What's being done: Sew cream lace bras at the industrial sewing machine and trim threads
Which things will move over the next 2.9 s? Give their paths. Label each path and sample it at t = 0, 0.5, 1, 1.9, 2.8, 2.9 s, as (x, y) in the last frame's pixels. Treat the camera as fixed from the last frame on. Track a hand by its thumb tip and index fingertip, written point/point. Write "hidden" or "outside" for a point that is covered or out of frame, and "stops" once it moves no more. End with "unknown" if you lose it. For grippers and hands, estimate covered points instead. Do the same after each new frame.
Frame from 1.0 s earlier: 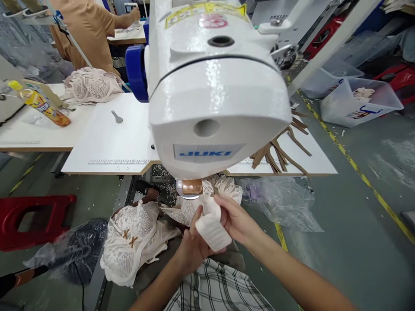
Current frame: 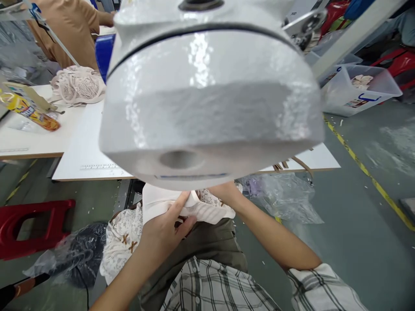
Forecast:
cream lace bra: (191, 206) (194, 205) (195, 204) (206, 197) (216, 202) (219, 206)
left hand: (189, 217)/(184, 191) (189, 216)/(184, 191) (189, 215)/(184, 190) (192, 214)/(179, 190) (214, 254)/(195, 217) (222, 270)/(206, 227)

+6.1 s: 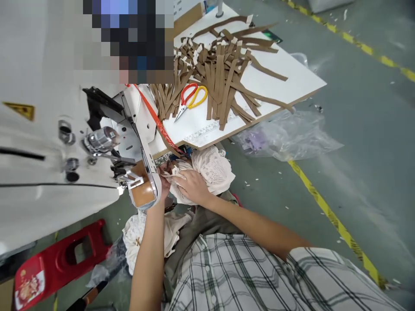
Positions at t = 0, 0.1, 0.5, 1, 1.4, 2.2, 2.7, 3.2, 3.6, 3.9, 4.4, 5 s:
cream lace bra: (204, 173) (204, 175) (207, 172) (204, 175) (193, 180) stops
cream lace bra: (139, 238) (139, 238) (139, 238) (160, 237) (143, 258) (247, 279) (206, 214) (196, 214) (196, 210) (193, 218) (190, 223) (178, 249)
right hand: (180, 185)/(173, 178) (180, 184)/(173, 178) (183, 181)/(176, 176) (181, 172)/(180, 166) (162, 244)/(158, 239) outside/(239, 286) (233, 165)/(233, 169) (364, 130)/(374, 142) (306, 98)/(312, 117) (185, 209)/(196, 214) (178, 221)/(179, 222) (178, 258)/(179, 256)

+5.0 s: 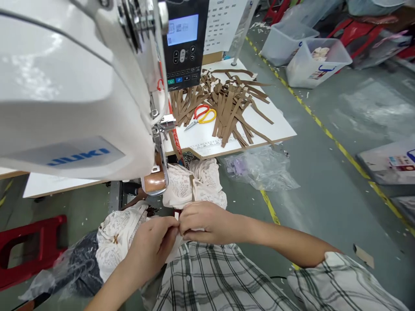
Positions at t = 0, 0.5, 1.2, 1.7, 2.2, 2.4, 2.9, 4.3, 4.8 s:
cream lace bra: (176, 238) (180, 233) (174, 227) (179, 218) (181, 220) (182, 220) (177, 214) (179, 198) (181, 196)
left hand: (174, 229)/(180, 230) (170, 225)/(173, 227) (167, 213)/(170, 217) (166, 216)/(171, 213) (168, 216)/(173, 216) (170, 214)/(173, 212) (156, 201)/(158, 198) (146, 199)/(152, 183) (145, 195)/(151, 180)
right hand: (184, 238)/(182, 238) (179, 233)/(181, 234) (176, 221)/(170, 224) (175, 202)/(178, 209) (180, 212)/(180, 220) (178, 213)/(177, 217) (164, 192)/(169, 197) (166, 177)/(155, 172) unknown

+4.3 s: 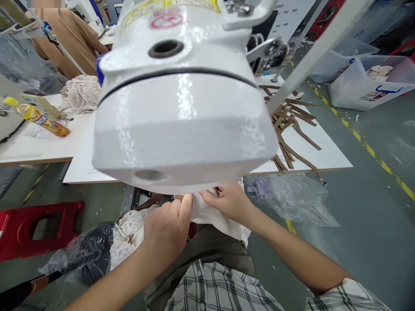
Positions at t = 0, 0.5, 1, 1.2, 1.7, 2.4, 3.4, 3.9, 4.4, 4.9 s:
red and yellow scissors: (240, 130) (240, 130) (240, 130) (240, 130) (240, 130) (240, 130) (240, 130) (240, 130) (248, 165) (208, 241)
cream lace bra: (215, 216) (219, 215) (221, 216) (220, 213) (215, 213) (186, 267) (197, 246) (214, 237) (207, 247) (198, 247)
left hand: (178, 209)/(187, 194) (179, 205)/(187, 191) (180, 204)/(189, 190) (178, 204)/(187, 191) (178, 203)/(182, 195) (159, 229)/(164, 237) (174, 222)/(181, 226) (183, 218)/(182, 231) (180, 216)/(184, 226) (182, 222)/(188, 229)

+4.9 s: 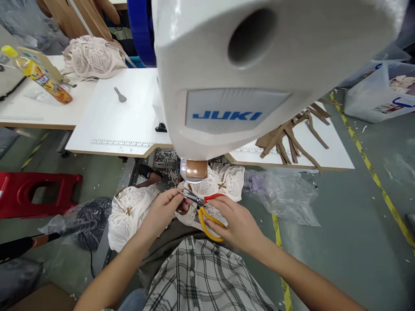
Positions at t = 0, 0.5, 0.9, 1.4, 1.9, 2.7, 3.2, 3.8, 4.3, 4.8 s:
red and yellow scissors: (207, 213) (210, 215) (200, 211) (236, 180) hidden hidden hidden (260, 118) stops
cream lace bra: (198, 216) (195, 215) (190, 215) (204, 215) (202, 211) (219, 187) (219, 185) (228, 187) (221, 187) (218, 186)
left hand: (185, 194)/(189, 201) (181, 188)/(181, 199) (181, 188)/(181, 200) (171, 188)/(175, 184) (191, 194)/(186, 200) (194, 176)/(195, 168) (192, 173)/(194, 169) (193, 174)/(195, 168) (190, 175)/(191, 170) (184, 173)/(187, 168)
right hand: (209, 218)/(206, 204) (212, 224)/(208, 206) (201, 216)/(198, 200) (233, 178)/(233, 170) (204, 232)/(197, 201) (206, 148)/(207, 149) unknown

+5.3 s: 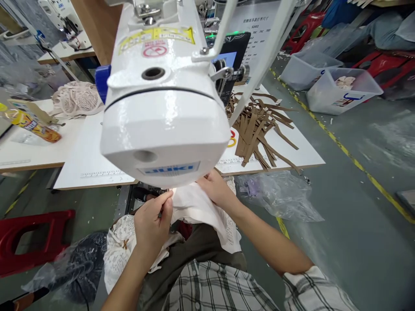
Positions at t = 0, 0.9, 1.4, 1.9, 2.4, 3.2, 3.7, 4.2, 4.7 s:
cream lace bra: (203, 211) (216, 243) (212, 263) (181, 254) (211, 239) (194, 248) (198, 230) (199, 235) (198, 219)
left hand: (168, 200)/(172, 193) (192, 222)/(182, 233) (192, 245)/(196, 241) (120, 222)/(124, 231) (224, 249)/(219, 239) (139, 197)/(138, 200) (70, 194)/(74, 195) (183, 227)/(180, 241) (212, 266)/(216, 250)
right hand: (188, 173)/(190, 175) (203, 221)/(214, 230) (202, 234)/(200, 239) (226, 245)/(228, 240) (219, 241)/(212, 231) (217, 249)/(224, 256) (228, 220)/(229, 215) (187, 229)/(183, 223) (206, 201)/(207, 205)

